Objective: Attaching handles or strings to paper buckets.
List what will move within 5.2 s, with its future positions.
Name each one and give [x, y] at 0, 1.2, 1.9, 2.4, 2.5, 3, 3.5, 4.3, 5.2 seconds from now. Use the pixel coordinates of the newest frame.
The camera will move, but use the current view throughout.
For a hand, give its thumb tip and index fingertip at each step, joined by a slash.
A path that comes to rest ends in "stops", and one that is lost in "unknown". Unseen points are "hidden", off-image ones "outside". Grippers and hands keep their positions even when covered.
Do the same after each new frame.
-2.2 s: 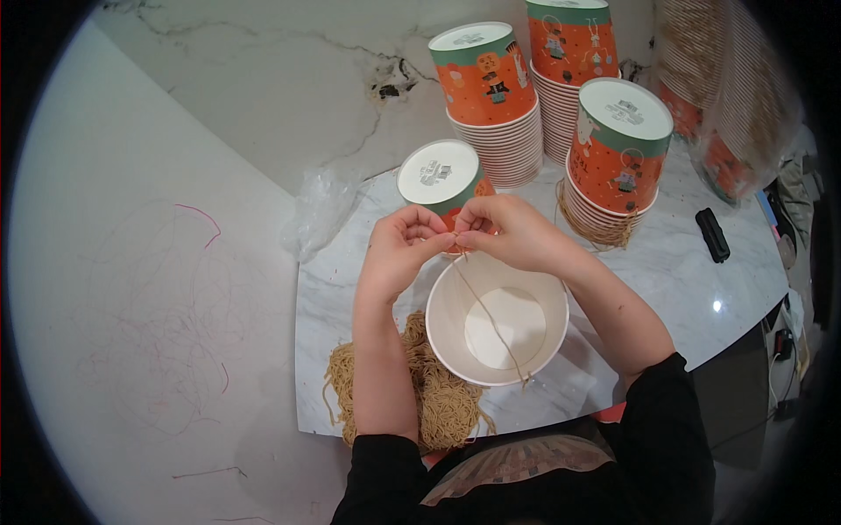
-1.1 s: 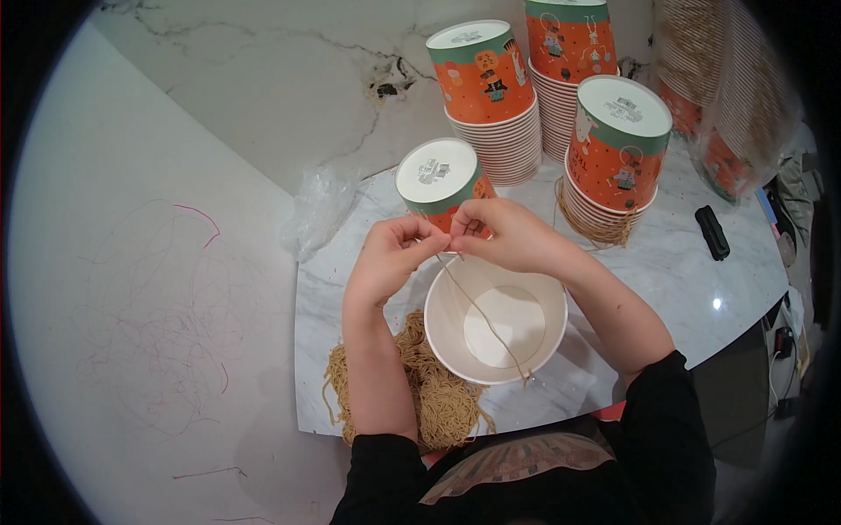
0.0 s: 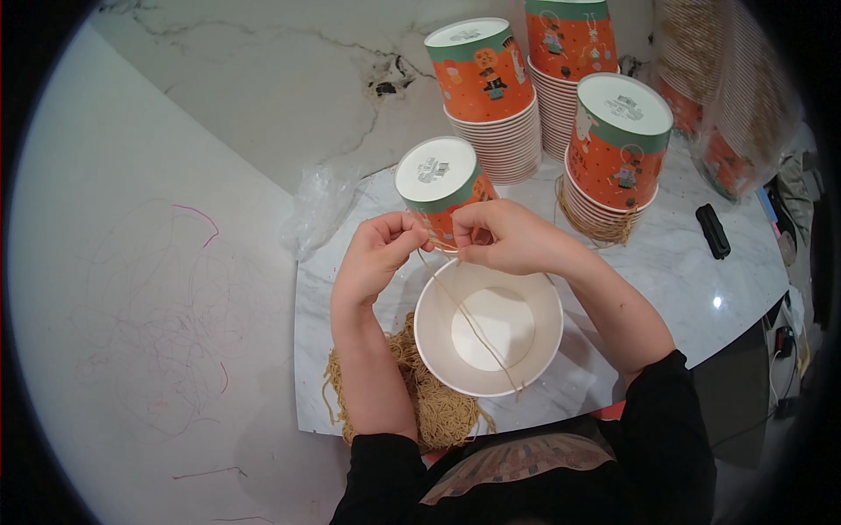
orange paper bucket: [488, 325] [485, 320] [485, 314] [486, 318] [486, 313] [489, 332] [491, 330] [508, 326] [507, 329]
twine string: [470, 319] [479, 316] [479, 305] [486, 308] [486, 306] [479, 318] [485, 315] [490, 317] [473, 309]
left hand: [424, 233]/[426, 237] [433, 232]/[437, 243] [440, 209]/[442, 217] [443, 210]/[442, 219] [446, 210]/[447, 220] [452, 218]/[456, 222] [455, 234]/[448, 218] [458, 236]/[448, 221] [426, 227]/[423, 220]
right hand: [468, 259]/[473, 252] [450, 243]/[454, 242] [461, 231]/[466, 229] [464, 236]/[471, 234] [465, 236]/[473, 234] [463, 233]/[468, 235] [462, 240]/[467, 244] [477, 241]/[478, 249] [487, 252]/[485, 257]

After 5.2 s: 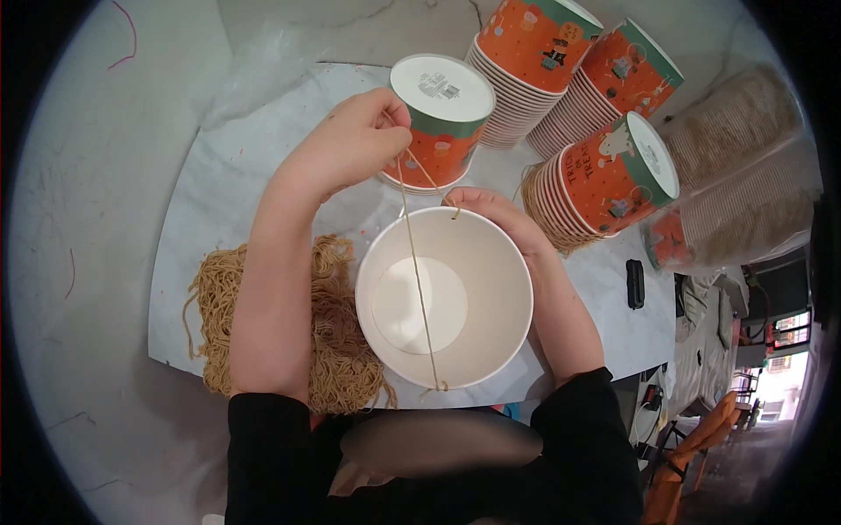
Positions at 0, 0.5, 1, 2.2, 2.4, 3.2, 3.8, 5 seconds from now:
orange paper bucket: [444, 298] [441, 301] [445, 297] [589, 177] [658, 122] [644, 152] [628, 169] [612, 168]
twine string: [415, 262] [402, 263] [401, 301] hidden hidden hidden hidden hidden
left hand: [403, 143]/[402, 134] [392, 147]/[392, 133] [420, 178]/[430, 152] [480, 109]/[484, 140] [473, 100]/[468, 124] [446, 89]/[450, 99] [450, 96]/[455, 104] [400, 102]/[388, 66]
right hand: [454, 204]/[447, 207] [460, 212]/[449, 219] [537, 301]/[520, 273] [568, 301]/[703, 178] [620, 189]/[736, 123] [627, 142]/[707, 155] [622, 170]/[687, 173] [604, 201]/[636, 195]

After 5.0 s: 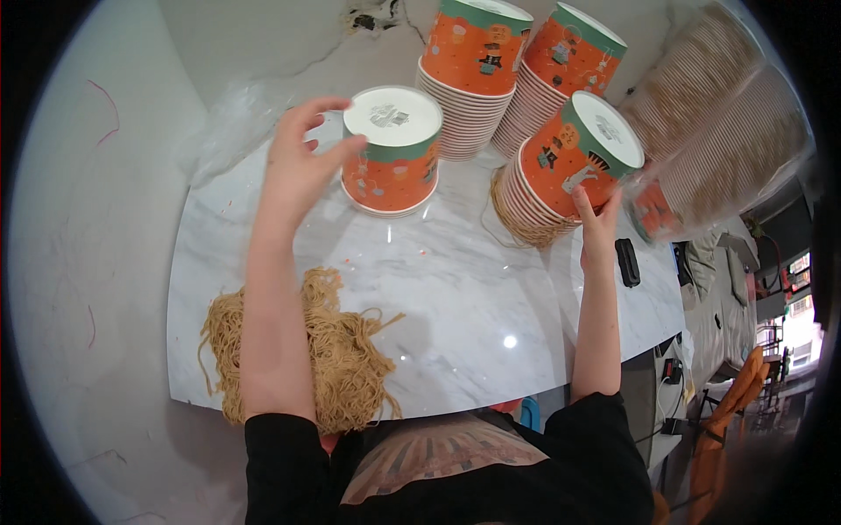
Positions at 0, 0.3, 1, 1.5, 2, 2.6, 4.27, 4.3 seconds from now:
orange paper bucket: [392, 147] [397, 149] [390, 140] [384, 151] [394, 145] [318, 100] [250, 159] [250, 159]
orange paper bucket: hidden hidden hidden hidden hidden [388, 194] [390, 171] [392, 171]
left hand: [360, 137]/[345, 107] [394, 162]/[389, 136] [373, 126]/[363, 113] [374, 135]/[365, 124] [383, 138]/[377, 127] [267, 80]/[259, 73] [402, 195]/[353, 104] [401, 194]/[349, 105]
right hand: [575, 188]/[611, 175] [502, 255]/[547, 223] [432, 201]/[466, 168] [428, 212]/[445, 184] [428, 216]/[442, 187] [434, 216]/[423, 201] stops

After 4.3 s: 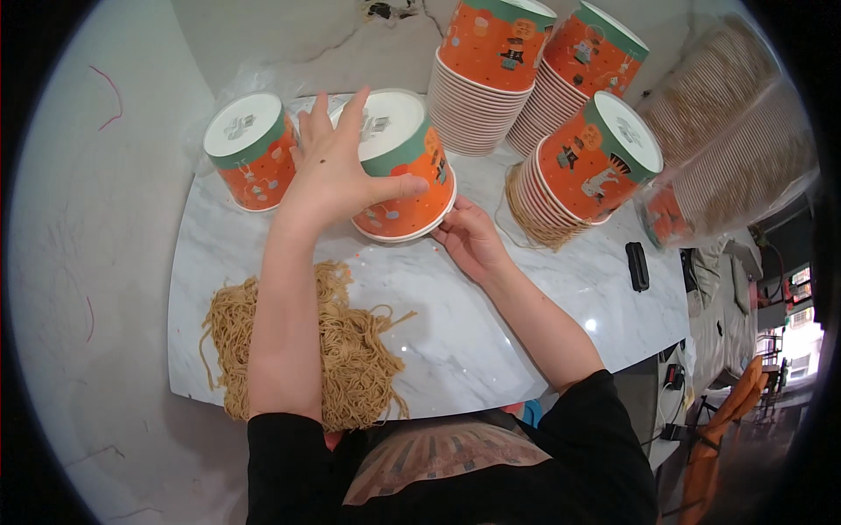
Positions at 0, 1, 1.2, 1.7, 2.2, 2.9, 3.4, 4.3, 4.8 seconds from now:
orange paper bucket: [401, 164] [391, 158] [377, 129] [319, 63] [350, 58] [487, 217] [454, 218] stops
orange paper bucket: [410, 239] [402, 241] [398, 228] [388, 158] [383, 136] stops
twine string: hidden hidden hidden hidden hidden hidden hidden [361, 356] [509, 260]
left hand: [411, 189]/[358, 95] [405, 167]/[362, 92] [385, 132]/[331, 72] [286, 47]/[214, 41] [250, 52]/[278, 48] [264, 70]/[274, 66] [258, 84]/[263, 87] [263, 84]/[270, 81] [357, 76]/[378, 67]
right hand: [446, 212]/[429, 193] [433, 213]/[426, 198] [435, 210]/[428, 197] [424, 186]/[419, 183] [450, 170]/[467, 133] [517, 278]/[509, 253] [404, 352]/[383, 340] [403, 354]/[404, 355] [666, 218]/[654, 228]

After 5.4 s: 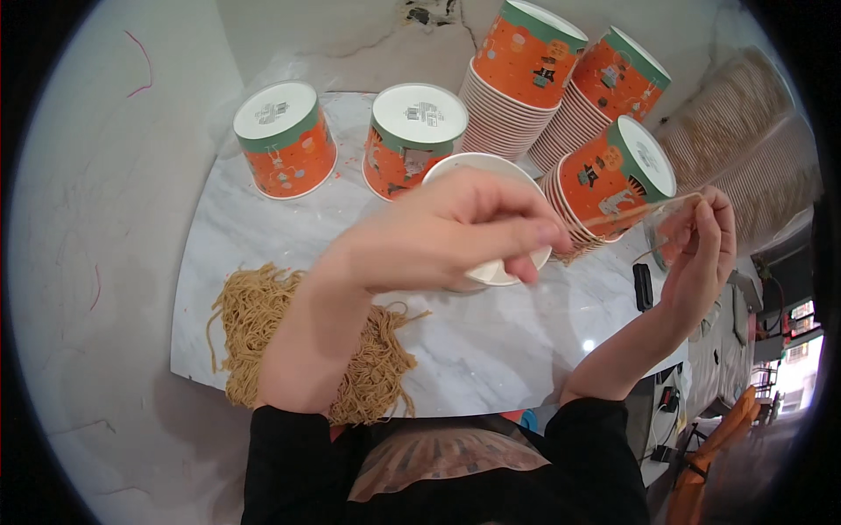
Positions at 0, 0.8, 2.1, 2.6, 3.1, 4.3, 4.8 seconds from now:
orange paper bucket: [482, 171] [482, 171] [481, 213] [522, 254] [523, 260] [509, 253] [480, 258]
twine string: [631, 211] hidden [547, 225] [570, 231] [560, 224] [569, 223] [550, 226]
left hand: [550, 239]/[561, 254] [530, 227]/[522, 245] [489, 300]/[510, 269] [518, 246]/[529, 211] [524, 245]/[533, 205] [542, 214]/[550, 199] [524, 228]/[526, 213]
right hand: [702, 203]/[692, 198] [531, 254]/[538, 196] [559, 234]/[563, 220] [586, 238]/[594, 228] [578, 234]/[581, 220] [571, 230]/[577, 218] [549, 236]/[555, 224]

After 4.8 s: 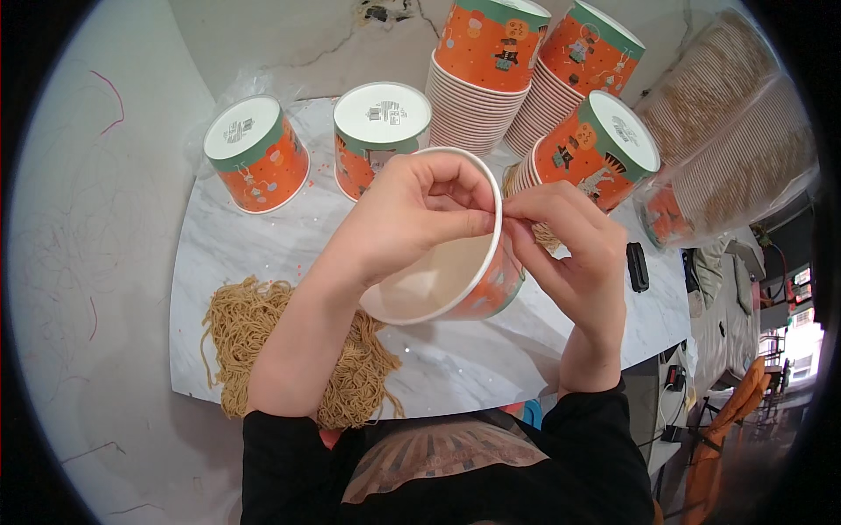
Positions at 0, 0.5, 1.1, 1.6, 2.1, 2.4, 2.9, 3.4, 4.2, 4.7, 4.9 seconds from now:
orange paper bucket: [440, 256] [442, 256] [441, 281] [460, 297] [509, 331] [485, 361] [470, 330] [474, 323] [486, 319] stops
twine string: [517, 215] [501, 220] [504, 216] [514, 222] [493, 234] [500, 257] [452, 257] [463, 246] [448, 238] [464, 222] [462, 219]
left hand: [489, 220]/[490, 204] [452, 208]/[453, 197] [485, 211]/[486, 200] [486, 219]/[482, 204] [505, 289]/[520, 210] [505, 296]/[522, 237] [414, 240]/[413, 222] [424, 233]/[417, 218] [405, 241]/[392, 223] [455, 219]/[440, 216] [457, 218]/[446, 218]
right hand: [516, 226]/[519, 212] [535, 227]/[530, 213] [512, 235]/[503, 191] [508, 233]/[505, 211] [519, 241]/[513, 211] [505, 273]/[486, 250] [500, 254]/[490, 213] [507, 235]/[499, 224] [490, 215]/[487, 201] [482, 221]/[473, 190] [482, 223]/[475, 184]

